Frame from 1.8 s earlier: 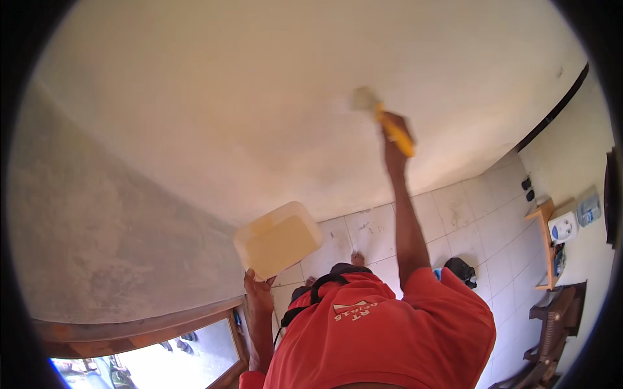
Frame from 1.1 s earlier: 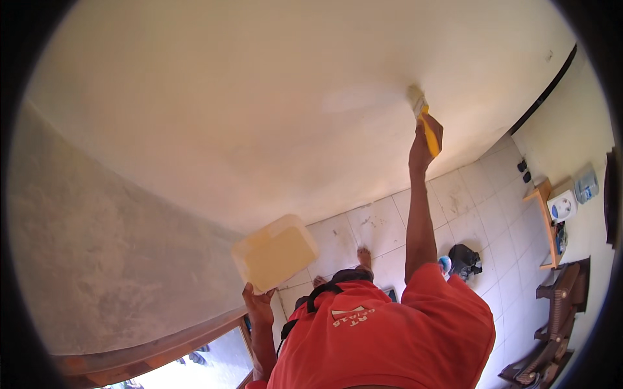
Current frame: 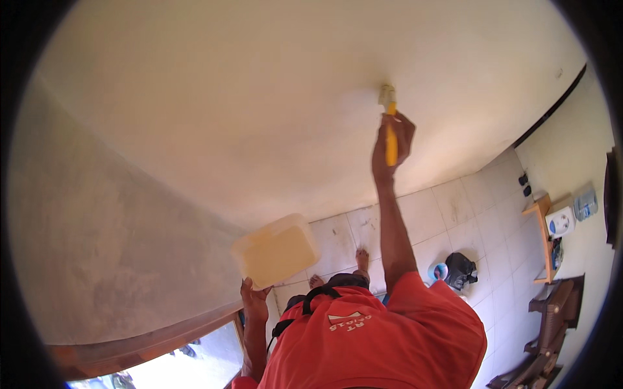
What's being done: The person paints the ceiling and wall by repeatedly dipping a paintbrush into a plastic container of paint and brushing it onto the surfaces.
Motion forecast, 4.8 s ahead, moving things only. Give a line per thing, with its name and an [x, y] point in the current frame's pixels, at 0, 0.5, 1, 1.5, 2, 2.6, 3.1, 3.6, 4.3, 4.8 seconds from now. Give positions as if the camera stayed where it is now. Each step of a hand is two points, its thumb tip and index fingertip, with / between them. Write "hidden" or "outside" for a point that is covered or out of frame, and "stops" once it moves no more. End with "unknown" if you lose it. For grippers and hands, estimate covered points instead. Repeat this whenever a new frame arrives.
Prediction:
yellow-handled paintbrush: [390, 120] [290, 226] [304, 216] [296, 153] [302, 155] [351, 132] [282, 144] [283, 165] [339, 158] [301, 180]
rectangular plastic paint container: [275, 252] [281, 241] [286, 232] [269, 232] [257, 264] [254, 271] [257, 268] [258, 266] [253, 269] [252, 270]
left hand: [244, 279]/[255, 265] [260, 265]/[261, 251] [261, 257]/[268, 244] [243, 262]/[250, 250] [236, 295]/[243, 282] [232, 301]/[241, 286] [235, 297]/[244, 282] [234, 295]/[242, 280] [231, 298]/[239, 284] [231, 298]/[240, 285]
right hand: [384, 121]/[383, 115] [287, 230]/[284, 224] [298, 219]/[296, 214] [296, 159]/[292, 149] [301, 162]/[298, 151] [348, 138]/[346, 131] [284, 153]/[281, 149] [289, 170]/[286, 165] [337, 165]/[336, 159] [308, 188]/[297, 184]

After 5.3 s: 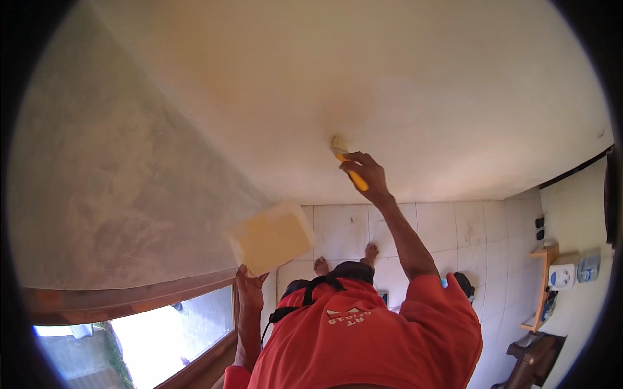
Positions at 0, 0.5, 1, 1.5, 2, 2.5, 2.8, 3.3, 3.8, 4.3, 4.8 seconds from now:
yellow-handled paintbrush: [348, 162] [372, 147] [390, 150] [367, 135] [382, 135] [328, 169] [310, 207] [308, 215] [324, 219] [331, 221] [332, 217]
rectangular plastic paint container: [271, 238] [270, 239] [272, 240] [272, 240] [270, 242] [285, 222] [298, 212] [307, 215] [317, 216] stops
left hand: [240, 266]/[252, 252] [238, 266]/[248, 251] [241, 267]/[251, 252] [244, 269]/[252, 255] [239, 274]/[247, 260] [256, 244]/[262, 236] [271, 231]/[278, 220] [281, 227]/[284, 216] [285, 233]/[291, 225] stops
right hand: [349, 171]/[343, 167] [368, 155]/[365, 149] [383, 157]/[381, 150] [358, 139]/[359, 134] [380, 142]/[376, 135] [322, 173]/[322, 166] [305, 213]/[301, 204] [306, 225]/[303, 216] [321, 228]/[318, 221] [328, 229]/[325, 220] [329, 222]/[329, 213]

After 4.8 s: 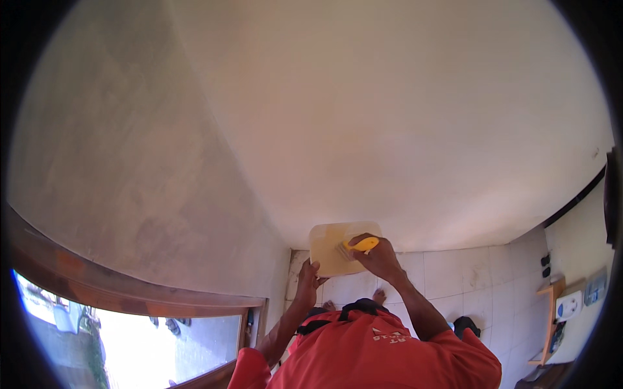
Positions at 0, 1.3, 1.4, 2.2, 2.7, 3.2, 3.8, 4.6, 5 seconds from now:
yellow-handled paintbrush: [356, 247] [319, 177] [313, 171] [340, 171] [245, 167] [244, 157] [261, 181] [274, 152] [350, 155]
rectangular plastic paint container: [344, 249] [296, 243] [293, 246] [281, 270] [279, 271] [283, 271] [287, 269] stops
left hand: [314, 262]/[322, 256] [266, 272]/[277, 261] [262, 274]/[274, 263] [247, 293]/[260, 283] [246, 295]/[259, 284] [251, 291]/[257, 279] [252, 290]/[265, 279] stops
right hand: [353, 251]/[353, 244] [320, 184]/[318, 174] [314, 180]/[309, 172] [338, 181]/[334, 175] [246, 179]/[239, 174] [250, 171]/[245, 164] [270, 187]/[261, 183] [281, 164]/[274, 155] [342, 167]/[339, 155]

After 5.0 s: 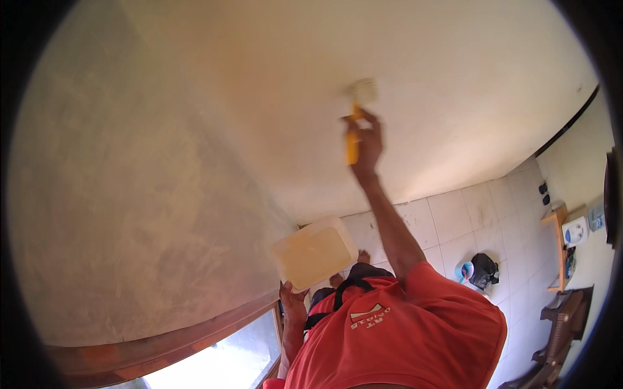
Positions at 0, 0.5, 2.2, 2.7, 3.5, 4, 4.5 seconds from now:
yellow-handled paintbrush: [356, 117] [459, 121] [418, 115] [428, 137] [467, 138] [415, 156] [407, 171]
rectangular plastic paint container: [314, 254] [317, 255] [357, 220] [359, 223] [359, 225] [359, 235] [378, 251]
left hand: [288, 284]/[292, 270] [289, 283]/[294, 268] [336, 255]/[333, 239] [338, 256]/[333, 241] [336, 257]/[333, 244] [337, 268]/[338, 255] [361, 282]/[359, 269]
right hand: [350, 131]/[345, 119] [454, 123]/[456, 118] [421, 123]/[422, 116] [431, 146]/[430, 141] [465, 141]/[466, 137] [421, 158]/[418, 154] [417, 164]/[410, 163]

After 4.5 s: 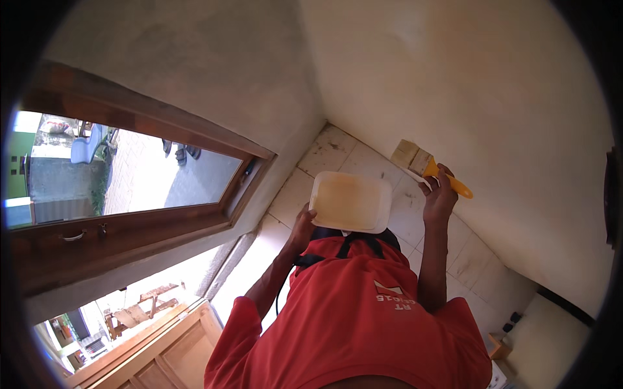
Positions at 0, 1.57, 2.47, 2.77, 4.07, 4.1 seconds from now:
yellow-handled paintbrush: [430, 168] [300, 191] [385, 150] [369, 139] [356, 139] [356, 138]
rectangular plastic paint container: [350, 202] [299, 199] [348, 180] [345, 181] [341, 176] [341, 177]
left hand: [313, 211]/[325, 201] [268, 222]/[278, 208] [321, 206]/[326, 194] stops
right hand: [443, 171]/[440, 165] [304, 193]/[309, 182] [392, 147]/[389, 142] [375, 134]/[371, 130] [359, 135]/[354, 130] [360, 135]/[355, 129]

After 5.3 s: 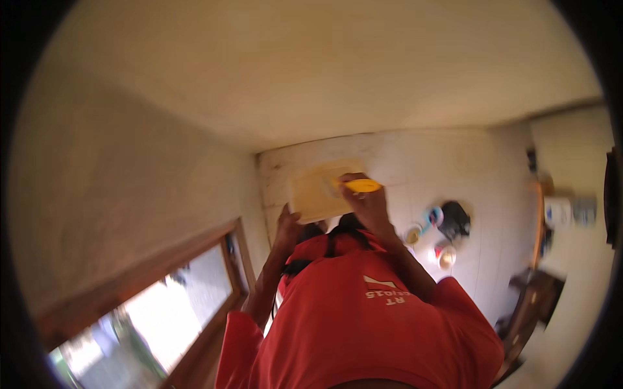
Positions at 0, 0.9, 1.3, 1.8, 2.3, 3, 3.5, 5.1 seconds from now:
yellow-handled paintbrush: [350, 186] [398, 192] [414, 198] [432, 207] [440, 217] [404, 192] [387, 184] [391, 173]
rectangular plastic paint container: [327, 192] [363, 178] [377, 184] [398, 190] [409, 199] [376, 181] [359, 178] [349, 161]
left hand: [297, 213]/[300, 199] [326, 189]/[336, 178] [343, 188]/[352, 180] [363, 192]/[373, 185] [377, 195]/[385, 191] [340, 184]/[349, 177] [322, 183]/[331, 176] [334, 178]/[342, 172]
right hand: [340, 188]/[341, 180] [393, 198]/[398, 190] [408, 200]/[413, 195] [427, 207]/[429, 202] [435, 216]/[441, 213] [397, 192]/[401, 187] [380, 185]/[384, 178] [384, 173]/[387, 168]

